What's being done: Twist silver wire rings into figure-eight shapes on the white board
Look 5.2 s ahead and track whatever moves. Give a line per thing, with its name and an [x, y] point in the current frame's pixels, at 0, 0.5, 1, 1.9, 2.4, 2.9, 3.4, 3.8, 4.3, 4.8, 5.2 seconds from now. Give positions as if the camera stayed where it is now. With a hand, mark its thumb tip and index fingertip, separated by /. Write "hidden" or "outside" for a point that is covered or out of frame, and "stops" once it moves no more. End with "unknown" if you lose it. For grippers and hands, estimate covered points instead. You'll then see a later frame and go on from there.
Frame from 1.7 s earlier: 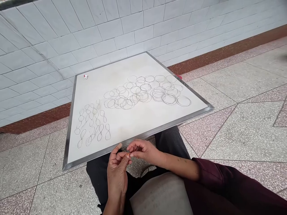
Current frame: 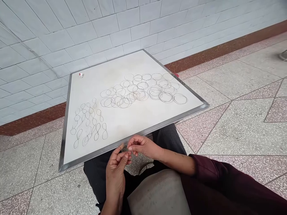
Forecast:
thin silver wire loop: [127, 150] [127, 151] [127, 145] [122, 134] [121, 133] [123, 132] [124, 133] [124, 134] [124, 137] [121, 138] [121, 138]
left hand: [127, 153]/[122, 145] [126, 153]/[122, 145] [124, 144]/[119, 139] [119, 133]/[114, 128] [117, 135]/[111, 130] [118, 136]/[113, 129] [118, 139]/[116, 133] [122, 140]/[120, 139] [122, 143]/[121, 141] [119, 145]/[119, 142] [118, 144]/[118, 142]
right hand: [128, 149]/[129, 148] [128, 149]/[129, 148] [127, 142]/[129, 141] [123, 135]/[122, 132] [122, 136]/[121, 135] [122, 133]/[123, 135] [123, 133]/[124, 136] [123, 135]/[124, 138] [122, 136]/[124, 140] [119, 136]/[121, 139] [119, 137]/[121, 139]

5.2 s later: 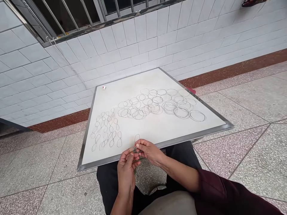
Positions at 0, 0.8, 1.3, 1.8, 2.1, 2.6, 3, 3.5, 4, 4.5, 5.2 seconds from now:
thin silver wire loop: [136, 146] [136, 146] [135, 145] [136, 147] [134, 153] [134, 153] [134, 152] [131, 153] [131, 154] stops
left hand: [134, 152]/[133, 150] [133, 152]/[132, 149] [135, 151]/[133, 147] [134, 151]/[132, 148] [131, 149]/[130, 146] [131, 152]/[128, 146] [132, 152]/[129, 149] [128, 151]/[125, 150] [130, 152]/[126, 150] [130, 152]/[127, 151] [131, 153]/[126, 148]
right hand: [135, 145]/[136, 147] [136, 147]/[134, 146] [136, 146]/[134, 148] [136, 149]/[136, 151] [137, 155]/[135, 157] [138, 155]/[135, 156] [138, 155]/[135, 156] [136, 159]/[135, 155] [136, 158]/[135, 156] [136, 158]/[135, 156] [135, 160]/[133, 154]

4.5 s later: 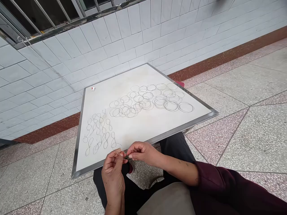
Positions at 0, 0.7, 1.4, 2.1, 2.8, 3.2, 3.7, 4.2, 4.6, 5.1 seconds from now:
thin silver wire loop: [124, 155] [125, 155] [124, 156] [125, 158] [126, 156] [125, 156] [130, 162] [134, 161] [132, 163] [129, 162]
left hand: [122, 152]/[119, 152] [123, 153]/[118, 149] [122, 154]/[117, 149] [123, 155]/[118, 151] [127, 156]/[124, 150] [125, 154]/[123, 148] [135, 161]/[128, 148] [129, 161]/[125, 151] [129, 165]/[129, 161] [129, 163]/[129, 158]
right hand: [128, 158]/[128, 155] [127, 159]/[126, 154] [127, 161]/[123, 157] [127, 168]/[125, 158] [129, 166]/[127, 165] [129, 164]/[127, 158] [128, 163]/[129, 161] [130, 153]/[132, 152] [130, 153]/[132, 154] [128, 159]/[131, 159]

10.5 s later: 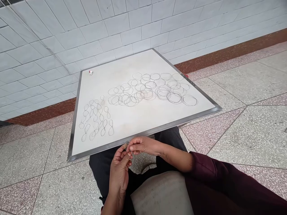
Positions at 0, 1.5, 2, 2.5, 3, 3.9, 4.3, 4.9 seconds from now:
right hand: [129, 149]/[128, 152] [127, 148]/[123, 149] [127, 148]/[123, 149] [126, 146]/[128, 151] [125, 149]/[129, 156] [130, 156]/[127, 158] unknown

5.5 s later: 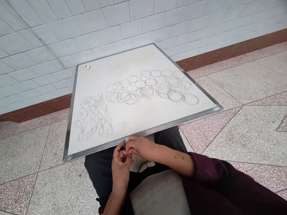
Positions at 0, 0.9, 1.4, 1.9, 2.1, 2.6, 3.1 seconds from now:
left hand: [131, 152]/[123, 143] [126, 152]/[117, 142] [128, 152]/[119, 143] [124, 151]/[117, 142] [124, 151]/[118, 143] stops
right hand: [131, 150]/[129, 154] [124, 151]/[126, 152] [125, 152]/[127, 150] [125, 152]/[127, 148] [125, 157]/[126, 148] [125, 156]/[126, 150] [124, 155]/[123, 152]

